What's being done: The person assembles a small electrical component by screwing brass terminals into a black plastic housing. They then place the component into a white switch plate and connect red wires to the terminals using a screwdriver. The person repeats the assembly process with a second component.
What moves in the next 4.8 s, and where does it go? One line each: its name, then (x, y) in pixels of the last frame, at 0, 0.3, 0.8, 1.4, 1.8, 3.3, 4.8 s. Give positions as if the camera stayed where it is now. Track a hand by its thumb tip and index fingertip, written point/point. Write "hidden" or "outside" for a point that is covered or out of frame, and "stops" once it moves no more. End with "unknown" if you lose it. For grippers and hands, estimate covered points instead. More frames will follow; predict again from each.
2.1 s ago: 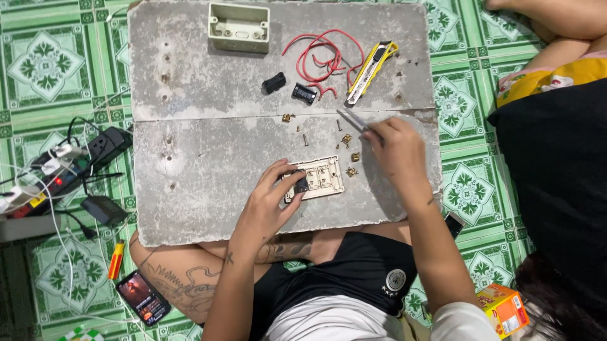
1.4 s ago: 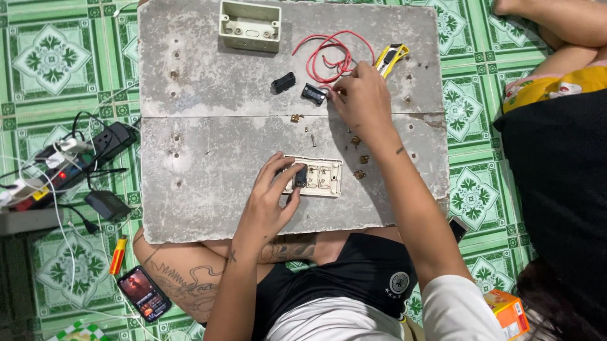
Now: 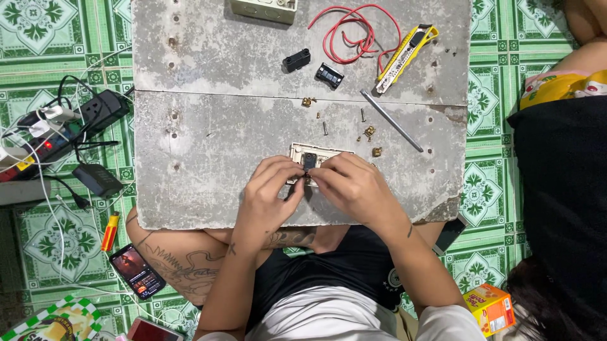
thin metal screwdriver: (393, 121) (393, 121) (384, 113) (373, 159) (345, 187) stops
short red wire: (308, 173) (307, 174) (321, 175) (317, 170) (317, 171) stops
right hand: (317, 174)/(314, 173) (317, 177)/(313, 177) (383, 128)/(383, 115) (381, 165)/(376, 157) (354, 192)/(346, 190) (356, 190)/(356, 189) (351, 190)/(349, 188)

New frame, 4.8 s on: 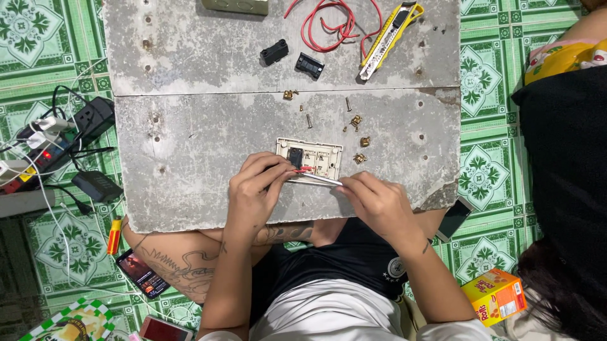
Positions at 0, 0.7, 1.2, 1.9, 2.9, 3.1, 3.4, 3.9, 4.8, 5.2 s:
thin metal screwdriver: (334, 182) (332, 181) (331, 181) (330, 181) (324, 186) (333, 188) (382, 106) (351, 84) (356, 86) (356, 86)
short red wire: (363, 41) (363, 41) (363, 41) (363, 41) (363, 41) (363, 41) (363, 41) (363, 41) (336, 46) (360, 71)
long coiled red wire: (328, 24) (328, 24) (328, 24) (328, 24) (328, 24) (328, 24) (328, 24) (328, 24) (324, 28) (319, 92)
left hand: (292, 168)/(295, 168) (292, 167)/(293, 166) (291, 168)/(292, 165) (290, 168)/(292, 164) (289, 169)/(290, 166) (291, 171)/(292, 170) (291, 173)/(293, 170) (287, 174)/(291, 173) (263, 176)/(275, 170) (269, 169)/(278, 167)
right hand: (342, 184)/(339, 181) (340, 186)/(342, 186) (348, 186)/(343, 177) (340, 188)/(338, 186) (334, 185)/(340, 204) (346, 185)/(348, 198) (390, 113)/(392, 111) (363, 92)/(369, 84) (343, 44)/(343, 42) (369, 65)/(365, 56)

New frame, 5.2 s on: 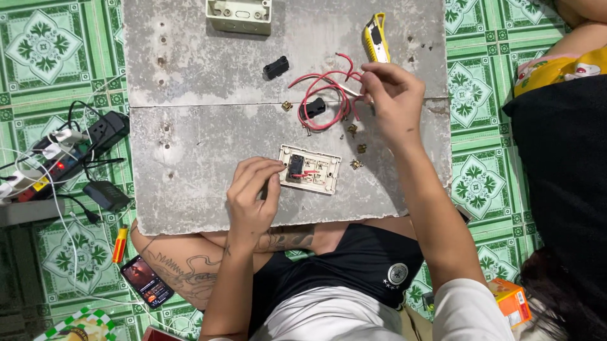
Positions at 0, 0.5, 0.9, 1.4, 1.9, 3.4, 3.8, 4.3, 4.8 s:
thin metal screwdriver: (354, 94) (354, 94) (354, 94) (354, 94) (354, 94) (354, 94) (358, 95) (369, 115) (329, 170)
short red wire: (360, 80) (361, 75) (376, 57) (407, 40) (314, 149) (308, 147) (313, 146) (309, 153) (311, 155)
long coiled red wire: (323, 99) (326, 99) (324, 92) (289, 39) (176, 56) (193, 69) stops
left hand: (277, 171)/(285, 169) (283, 163)/(286, 141) (318, 118)/(313, 119) (259, 51)/(260, 52) (187, 86)/(177, 84) (292, 154)/(299, 152) (299, 160)/(301, 152) (294, 157)/(300, 158) (292, 158)/(300, 156)
right hand: (368, 76)/(364, 68) (363, 67)/(361, 57) (381, 64)/(380, 57) (413, 56)/(411, 49) (317, 138)/(315, 138) (310, 155)/(302, 146) (358, 113)/(359, 100) (374, 127)/(368, 113) (342, 188)/(330, 179)

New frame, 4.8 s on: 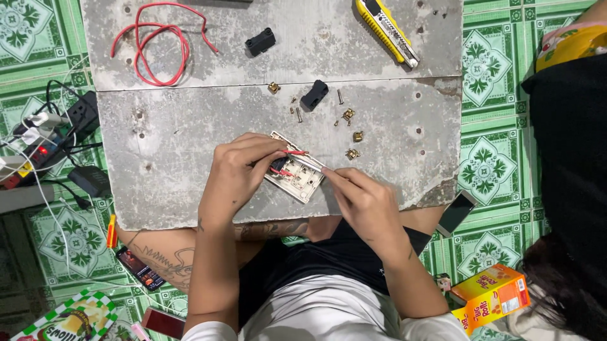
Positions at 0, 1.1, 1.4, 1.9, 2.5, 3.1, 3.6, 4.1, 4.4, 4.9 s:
right hand: (336, 183)/(322, 173) (332, 180)/(326, 168) (334, 173)/(326, 172) (333, 175)/(328, 172) (326, 178)/(331, 167) (335, 173)/(337, 173) (328, 177)/(336, 176) (333, 174)/(337, 175) (333, 176)/(337, 175) (334, 174)/(333, 173)

